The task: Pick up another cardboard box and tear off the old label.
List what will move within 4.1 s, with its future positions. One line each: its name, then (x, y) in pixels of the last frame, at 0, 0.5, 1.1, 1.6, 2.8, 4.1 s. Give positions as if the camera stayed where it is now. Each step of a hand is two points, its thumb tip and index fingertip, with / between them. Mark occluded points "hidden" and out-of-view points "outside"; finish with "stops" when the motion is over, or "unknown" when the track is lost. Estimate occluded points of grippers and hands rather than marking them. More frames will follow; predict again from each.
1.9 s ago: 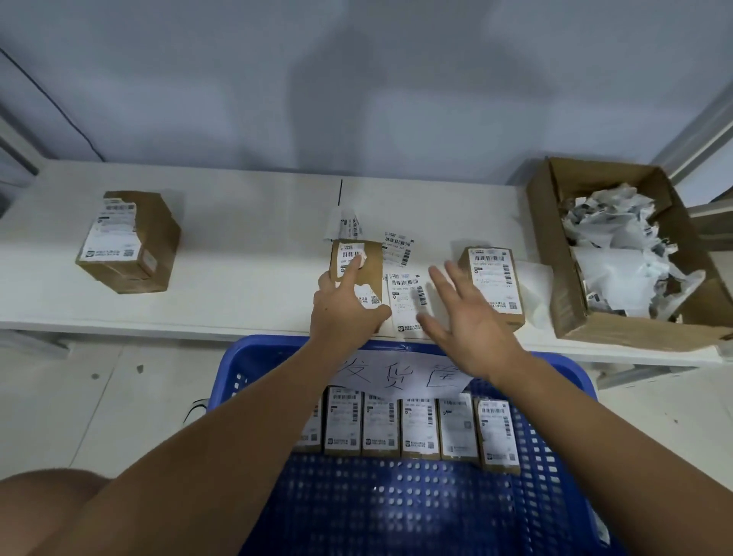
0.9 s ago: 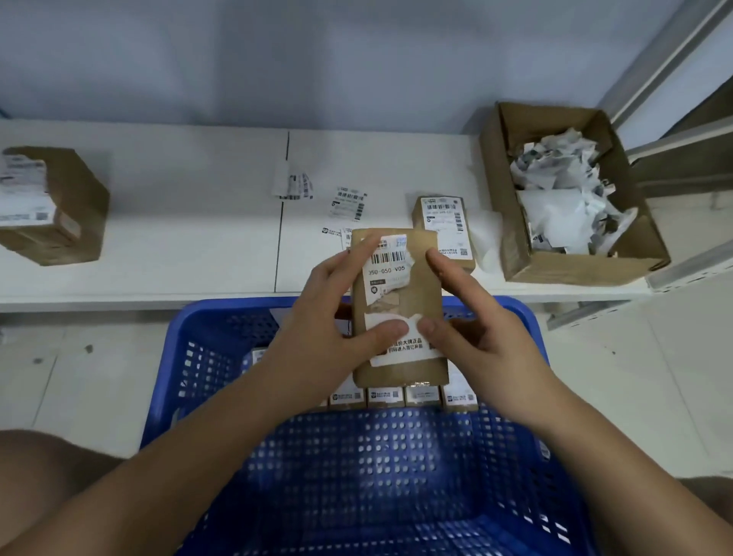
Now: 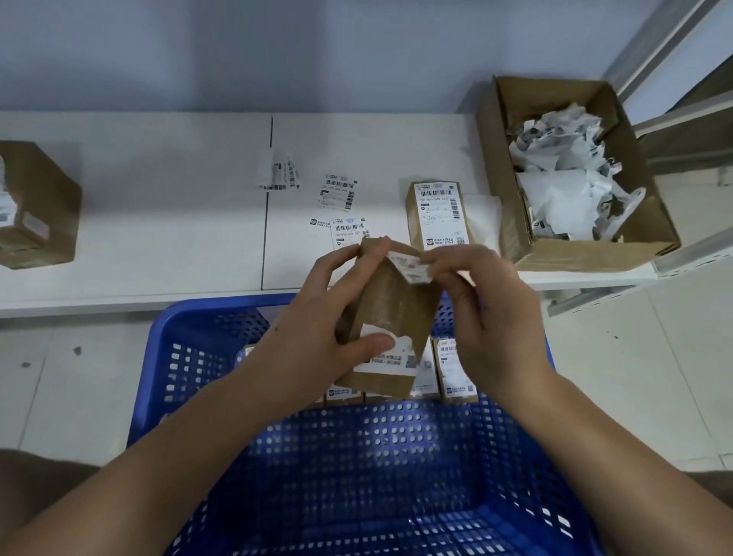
small brown cardboard box: (387, 318) (396, 306) (415, 291) (460, 286) (398, 307) (383, 272)
torn label piece with barcode: (410, 268) (414, 263) (473, 256) (555, 218) (562, 217) (562, 217)
torn label piece with logo and QR code: (387, 352) (401, 340) (424, 325) (465, 318) (412, 343) (402, 307)
left hand: (396, 341)/(385, 234) (401, 324)/(373, 229) (422, 305)/(379, 207) (462, 298)/(435, 207) (417, 368)/(358, 229) (401, 361)/(364, 220)
right hand: (446, 270)/(428, 269) (436, 285)/(429, 273) (488, 279)/(475, 267) (567, 218)/(559, 211) (412, 359)/(414, 291) (439, 294)/(427, 278)

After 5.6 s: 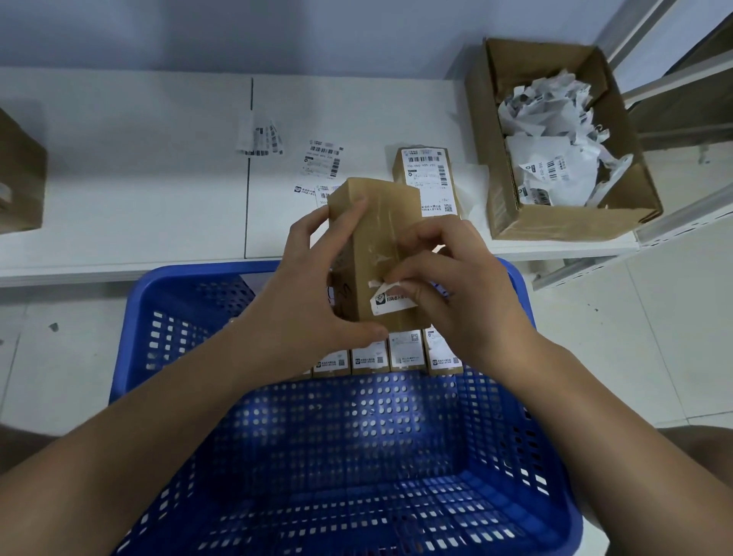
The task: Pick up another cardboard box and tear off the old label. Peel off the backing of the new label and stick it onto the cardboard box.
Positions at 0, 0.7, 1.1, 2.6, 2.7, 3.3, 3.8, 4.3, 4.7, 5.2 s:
small brown cardboard box: (379, 254) (380, 246) (378, 244) (459, 261) (456, 262) (440, 251) (398, 223) (299, 223) (211, 180) (225, 193)
torn label piece with logo and QR code: (393, 297) (423, 265) (421, 262) (572, 188) (560, 191) (535, 182) (532, 177) stops
left hand: (387, 339)/(368, 196) (383, 331)/(362, 189) (383, 324)/(355, 185) (452, 352)/(446, 202) (450, 354)/(449, 206) (439, 337)/(424, 195) (409, 311)/(369, 162) (273, 292)/(253, 206) (181, 194)/(179, 146) (300, 234)/(300, 211)
right hand: (400, 277)/(395, 278) (419, 259)/(419, 238) (420, 282)/(416, 260) (560, 188)/(559, 187) (551, 190)/(548, 190) (551, 193)/(549, 188) (419, 230)/(455, 166) (280, 258)/(333, 182) (205, 207)/(232, 170) (339, 227)/(354, 195)

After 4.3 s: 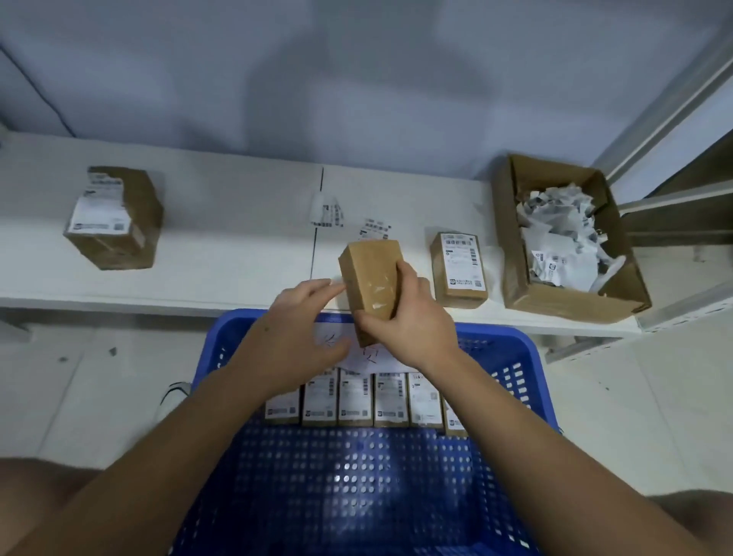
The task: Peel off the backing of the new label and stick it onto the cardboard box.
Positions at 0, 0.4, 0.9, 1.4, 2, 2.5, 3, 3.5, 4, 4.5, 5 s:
small brown cardboard box: (372, 287) (295, 246) (300, 256) stops
new white shipping label: (387, 279) (387, 279) (387, 279) (385, 283) (411, 292) (427, 281) (428, 279) (431, 288) (452, 309) (443, 307) (506, 256)
blank white label backing sheet: hidden hidden hidden hidden hidden hidden hidden hidden (426, 325) (408, 326) (384, 290)
left hand: (355, 337)/(345, 273) (303, 261)/(303, 228) (371, 295)/(368, 277) (387, 307)/(377, 289) (391, 321)/(395, 283) (414, 331)/(422, 298) (416, 314)/(431, 290) (419, 322)/(429, 302) (403, 318)/(434, 312) (401, 328)/(419, 322) (371, 306)/(382, 277)
right hand: (358, 312)/(399, 259) (287, 265)/(309, 238) (388, 290)/(401, 266) (399, 309)/(401, 293) (419, 328)/(418, 299) (432, 328)/(435, 297) (437, 323)/(438, 306) (441, 326)/(444, 319) (470, 301)/(477, 300) (473, 292)/(476, 290) (521, 273)/(520, 271)

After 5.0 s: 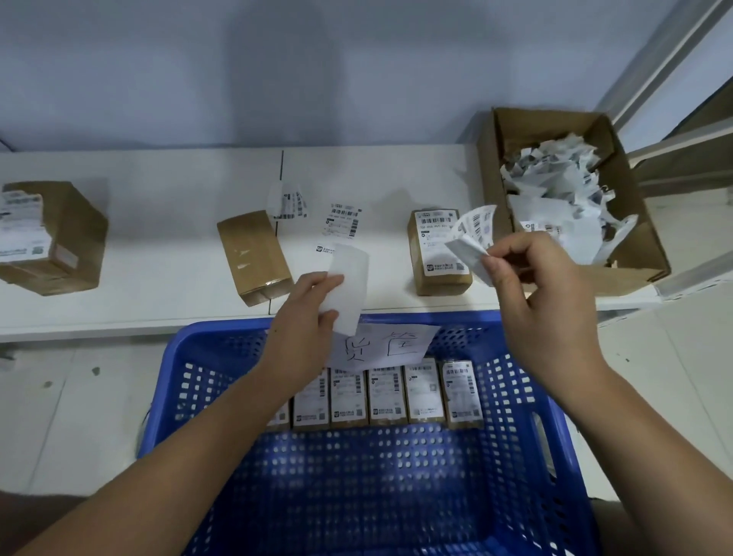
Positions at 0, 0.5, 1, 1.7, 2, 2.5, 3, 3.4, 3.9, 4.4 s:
small brown cardboard box: (255, 257) (255, 257) (255, 257) (255, 257) (255, 257) (255, 257) (255, 257) (255, 257) (256, 256) (329, 343)
new white shipping label: (473, 240) (548, 291) (634, 277) (466, 269) (364, 297) (371, 295) (372, 290) (396, 270) (397, 281) (403, 298)
blank white label backing sheet: (346, 289) (484, 197) (555, 190) (533, 194) stops
left hand: (330, 310)/(340, 275) (469, 221)/(476, 179) (557, 190)/(545, 177) (434, 298)/(447, 281) (344, 350)/(356, 297) (348, 348)/(357, 284) (340, 325)/(353, 273) (292, 291)/(296, 249) (292, 283)/(241, 234) (388, 437)/(305, 284)
right hand: (492, 260)/(489, 258) (569, 314)/(564, 317) (647, 306)/(653, 306) (474, 318)/(467, 306) (379, 350)/(373, 323) (380, 312)/(381, 257) (378, 324)/(383, 252) (393, 301)/(408, 231) (399, 314)/(409, 247) (409, 365)/(424, 259)

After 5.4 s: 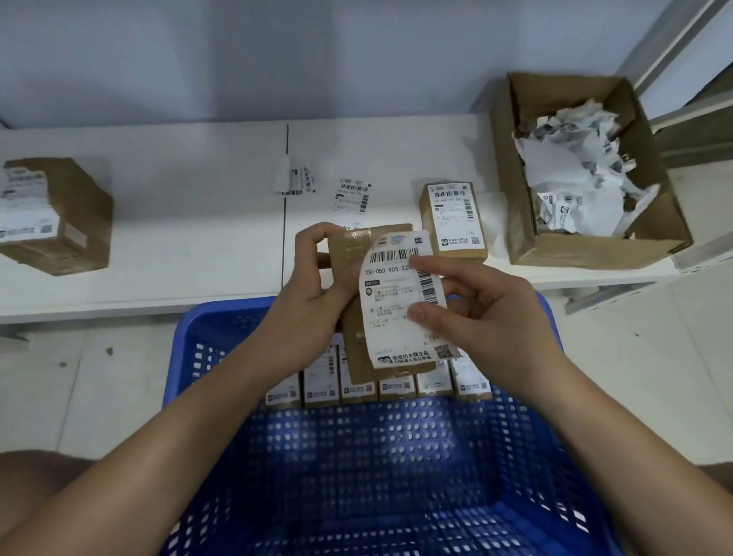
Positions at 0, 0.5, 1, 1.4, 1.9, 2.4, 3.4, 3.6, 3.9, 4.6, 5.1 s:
small brown cardboard box: (381, 304) (382, 308) (386, 307) (384, 307) (382, 305) (388, 303) (414, 337) (407, 334) (381, 307) (424, 261) (418, 255)
new white shipping label: (404, 299) (397, 305) (392, 303) (391, 301) (390, 304) (399, 303) (418, 335) (410, 333) (383, 303) (426, 254) (418, 250)
left hand: (365, 258)/(350, 231) (353, 244)/(368, 232) (348, 248)/(366, 234) (348, 247)/(366, 235) (351, 246)/(368, 233) (358, 251)/(370, 234) (388, 280)/(401, 267) (381, 270)/(391, 264) (352, 242)/(357, 231) (411, 316)/(382, 209) (382, 312)/(367, 208)
right hand: (420, 310)/(416, 260) (407, 317)/(407, 263) (408, 318)/(404, 267) (408, 315)/(406, 259) (405, 320)/(403, 267) (405, 311)/(441, 275) (418, 290)/(426, 246) (379, 339)/(425, 241) (371, 370)/(398, 259) (410, 318)/(425, 242) (440, 332)/(425, 239)

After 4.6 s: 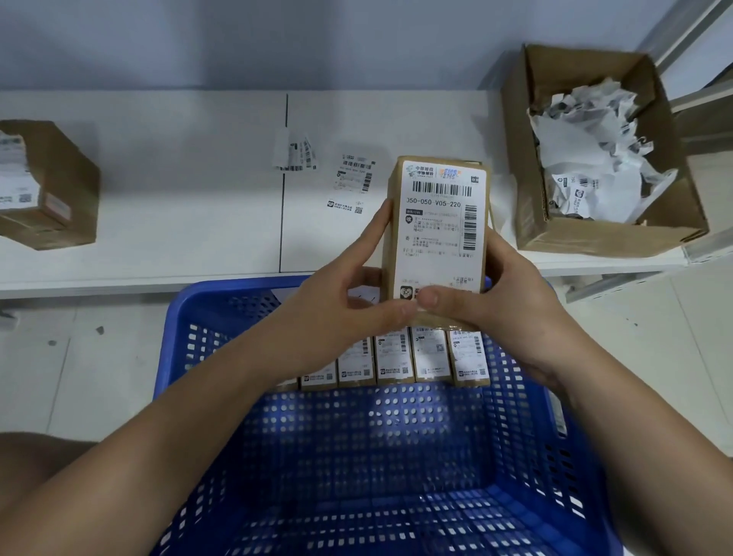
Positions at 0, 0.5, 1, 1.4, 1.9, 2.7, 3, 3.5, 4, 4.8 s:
small brown cardboard box: (438, 241) (431, 234) (446, 259) (457, 280) (433, 253) (397, 335) (408, 350) (379, 300) (408, 252) (312, 357)
new white shipping label: (440, 233) (431, 228) (447, 254) (461, 276) (434, 246) (398, 332) (409, 348) (381, 296) (408, 246) (314, 348)
left hand: (422, 300)/(394, 182) (391, 295)/(377, 181) (404, 317)/(399, 204) (408, 339)/(424, 216) (415, 293)/(397, 193) (370, 243)/(391, 240) (393, 262)/(407, 254) (353, 227)/(341, 197) (371, 303)/(363, 222) (387, 398)/(267, 240)
right hand: (422, 302)/(438, 221) (452, 317)/(438, 217) (453, 316)/(495, 169) (537, 198)/(535, 235) (444, 287)/(482, 174) (408, 359)/(424, 219) (430, 263)/(442, 275) (376, 379)/(414, 230) (423, 316)/(451, 210) (357, 437)/(359, 321)

